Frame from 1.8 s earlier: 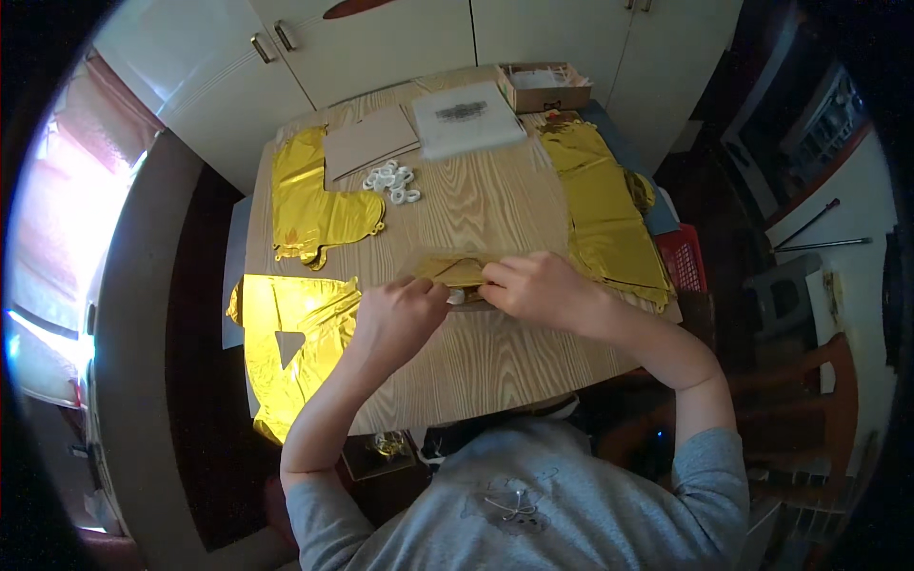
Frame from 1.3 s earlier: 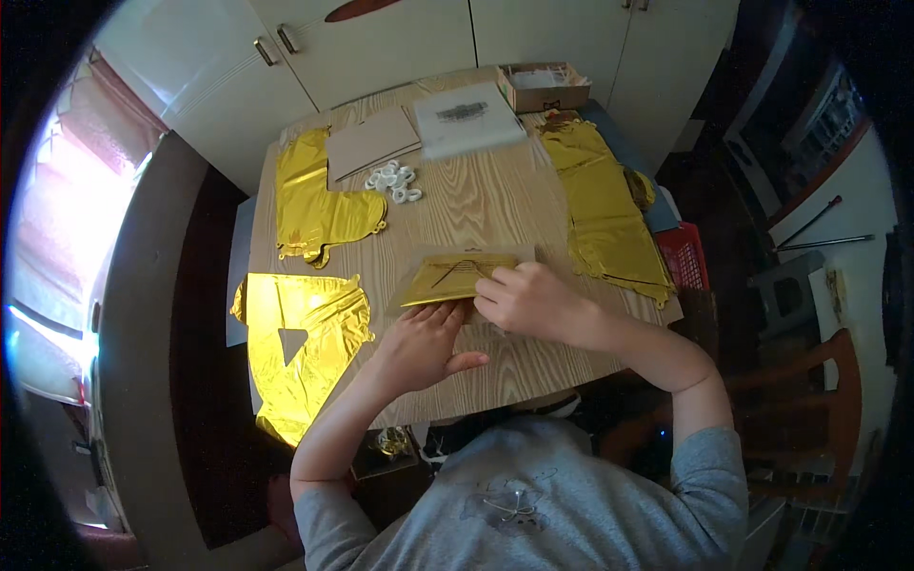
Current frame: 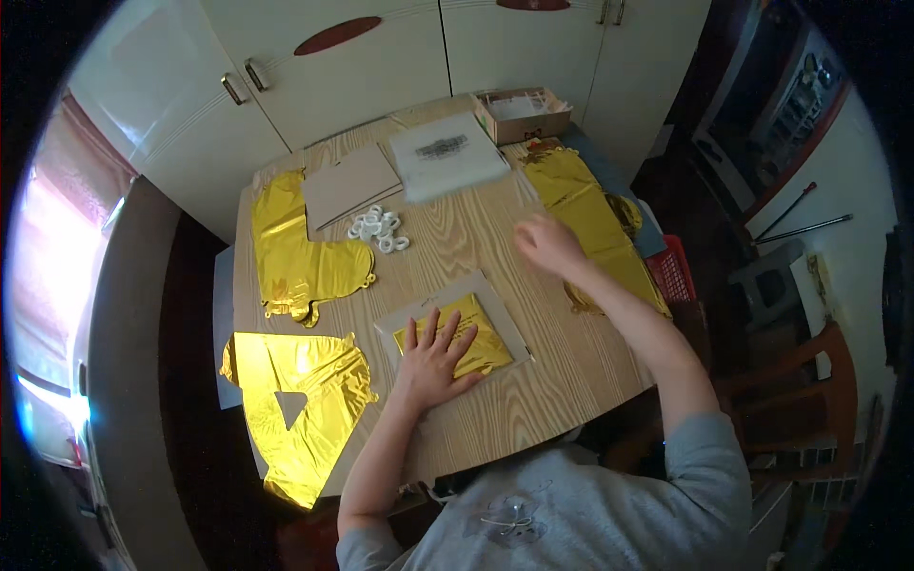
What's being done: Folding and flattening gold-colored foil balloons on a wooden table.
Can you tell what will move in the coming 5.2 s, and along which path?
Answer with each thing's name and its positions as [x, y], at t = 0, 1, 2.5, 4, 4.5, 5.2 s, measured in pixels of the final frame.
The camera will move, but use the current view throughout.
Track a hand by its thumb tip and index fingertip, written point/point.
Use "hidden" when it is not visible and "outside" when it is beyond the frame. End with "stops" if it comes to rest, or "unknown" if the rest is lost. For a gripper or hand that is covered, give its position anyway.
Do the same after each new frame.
thin white straw: hidden [530, 351] [505, 330] hidden hidden hidden
left hand: [480, 374]/[472, 325] [475, 381]/[471, 359] [472, 372]/[471, 362] [470, 365]/[446, 309] stops
right hand: [521, 236]/[524, 232] [547, 373]/[545, 368] [521, 354]/[512, 340] [506, 348]/[498, 333] [459, 427]/[456, 420] [439, 428]/[445, 417]

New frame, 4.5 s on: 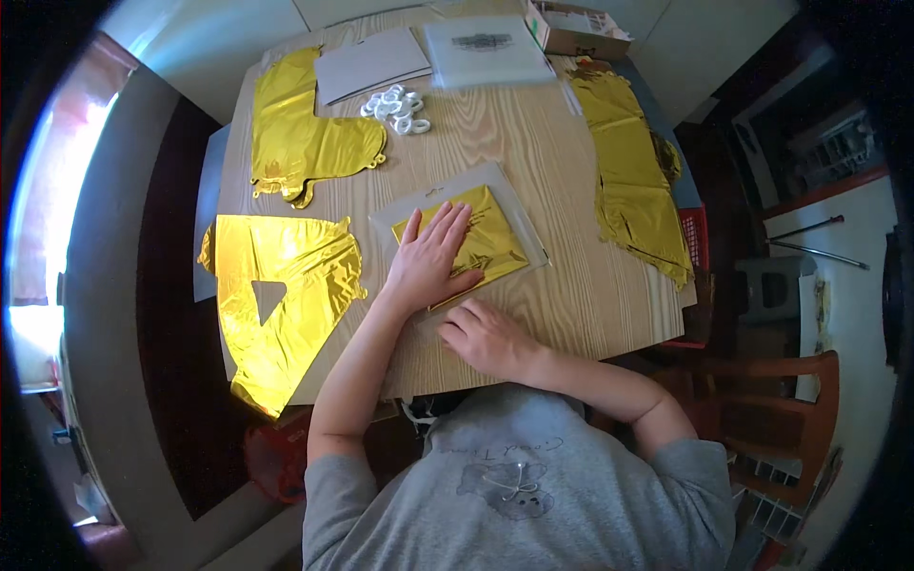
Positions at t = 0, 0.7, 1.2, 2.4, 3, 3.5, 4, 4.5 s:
clear packet with card and folded gold balloons: [460, 238] [461, 239] [464, 240] [483, 294] [485, 301] [482, 308] [487, 315] [485, 317]
left hand: [478, 274]/[464, 205] [480, 274]/[467, 207] [480, 276]/[469, 210] [478, 345]/[450, 265] [452, 397]/[442, 326] [437, 394]/[439, 371] [441, 392]/[441, 385] [439, 389]/[433, 386]
right hand: [453, 341]/[451, 333] [429, 338]/[438, 326] [438, 344]/[440, 337] [519, 332]/[512, 265] [566, 361]/[564, 301] [574, 372]/[572, 337] [573, 368]/[577, 349] [578, 351]/[585, 353]

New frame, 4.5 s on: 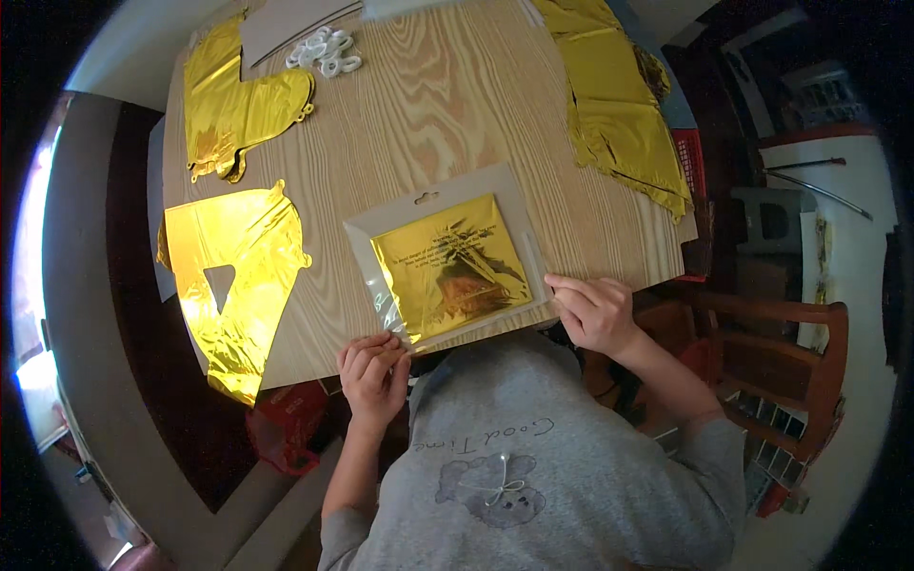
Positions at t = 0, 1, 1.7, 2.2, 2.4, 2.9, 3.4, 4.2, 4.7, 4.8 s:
clear packet with card and folded gold balloons: [448, 267] [447, 263] [446, 257] [442, 249] [440, 248] [393, 243] [409, 253] [451, 252] [583, 232] [632, 236]
left hand: [407, 354]/[399, 353] [393, 335]/[387, 347] [377, 322]/[365, 327] [500, 336]/[486, 286] [484, 343]/[464, 288] [444, 351]/[403, 289] [415, 340]/[355, 294] [376, 290]/[358, 243] [547, 298]/[570, 279] [588, 311]/[619, 291]
right hand: [560, 298]/[568, 301] [543, 289]/[555, 296] [543, 279]/[547, 267] [540, 284]/[538, 274] [534, 286]/[533, 279] [528, 285]/[513, 270] [520, 298]/[506, 288] [550, 235]/[546, 187] [648, 319]/[629, 237] [650, 301]/[661, 238]

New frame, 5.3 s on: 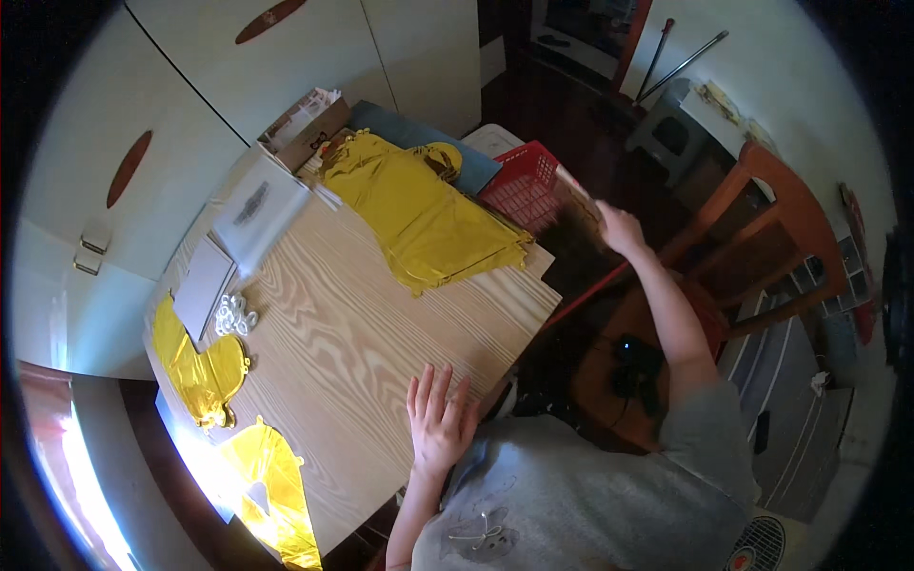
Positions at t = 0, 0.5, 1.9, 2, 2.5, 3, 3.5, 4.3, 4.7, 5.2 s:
clear packet with card and folded gold balloons: [580, 203] [582, 224] hidden hidden hidden hidden hidden hidden hidden hidden
gold foil letter A balloon: [274, 490] [274, 490] [274, 490] [274, 490] [274, 490] [262, 488] [255, 502] [205, 550] [224, 550] [260, 458]
left hand: [471, 403]/[465, 378] [469, 403]/[464, 381] [435, 500]/[441, 497] [420, 516]/[423, 511] [407, 521]/[407, 517] [373, 550]/[372, 547] [329, 543]/[287, 543] outside [250, 560]/[257, 567] [371, 466]/[353, 456]
right hand: [605, 218]/[598, 202] [588, 239]/[588, 231] [390, 475]/[369, 464] [356, 480]/[334, 468] [331, 451]/[314, 446] [330, 487]/[305, 480] [317, 499]/[297, 491] [295, 512]/[248, 498] [319, 516]/[262, 492] [354, 369]/[348, 387]

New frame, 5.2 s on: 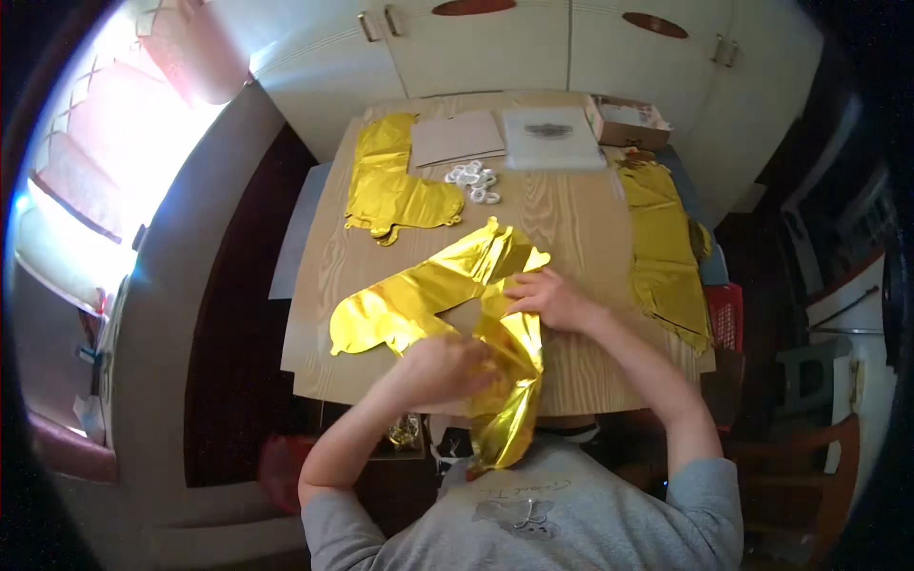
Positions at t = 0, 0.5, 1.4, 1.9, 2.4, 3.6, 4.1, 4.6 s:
gold foil letter A balloon: [460, 285] [532, 293] [601, 294] [634, 256] stops
gold foil letter F balloon: [663, 250] [663, 250] [663, 250] [665, 243] [670, 260] [788, 165] [605, 274] [544, 293]
left hand: [495, 379]/[481, 359] [514, 372]/[513, 326] [513, 320]/[516, 277] [623, 295]/[631, 273] [638, 282]/[632, 279] [661, 258]/[660, 221] [557, 213]/[582, 225] [515, 266]/[506, 227]
right hand: [530, 306]/[511, 312] [555, 300]/[556, 265] [648, 291]/[647, 275] [657, 278]/[657, 273] [708, 257]/[697, 252] [816, 165]/[805, 155] [570, 367]/[570, 357] [519, 372]/[519, 367]

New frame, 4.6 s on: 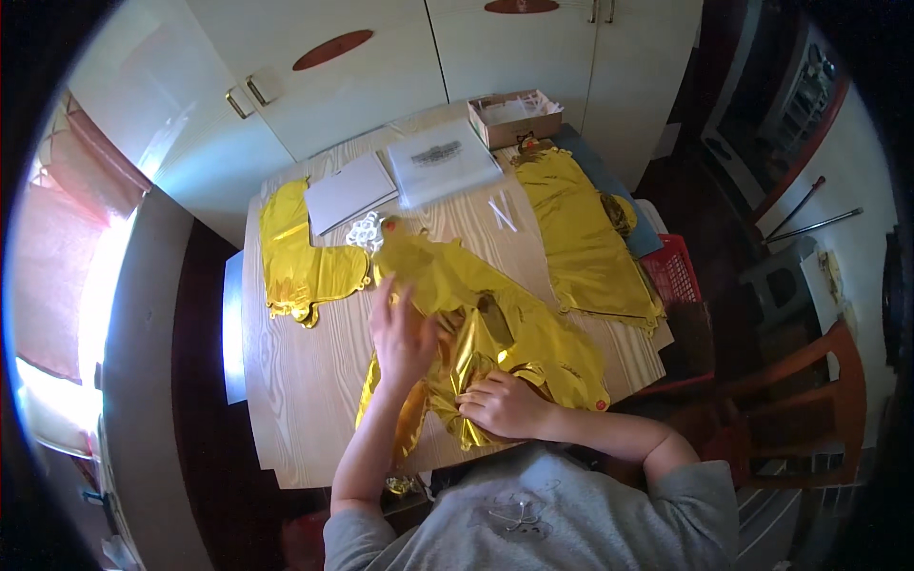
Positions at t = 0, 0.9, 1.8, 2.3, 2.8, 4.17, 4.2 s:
gold foil letter A balloon: [536, 343] [536, 343] [536, 343] [394, 372] [370, 354] [369, 380] [369, 380]
gold foil letter F balloon: [464, 335] [480, 348] [490, 354] [499, 342] [474, 328] stops
left hand: [429, 316]/[407, 282] [493, 354]/[498, 300] [501, 361]/[477, 317] [503, 333]/[475, 292] [450, 324]/[427, 284] [458, 332]/[432, 289] [459, 332]/[433, 288]
right hand: [469, 413]/[468, 407] [527, 318]/[520, 295] [521, 349]/[526, 306] [524, 352]/[522, 313] [502, 333]/[497, 298] [523, 360]/[519, 338] [519, 358]/[514, 337]

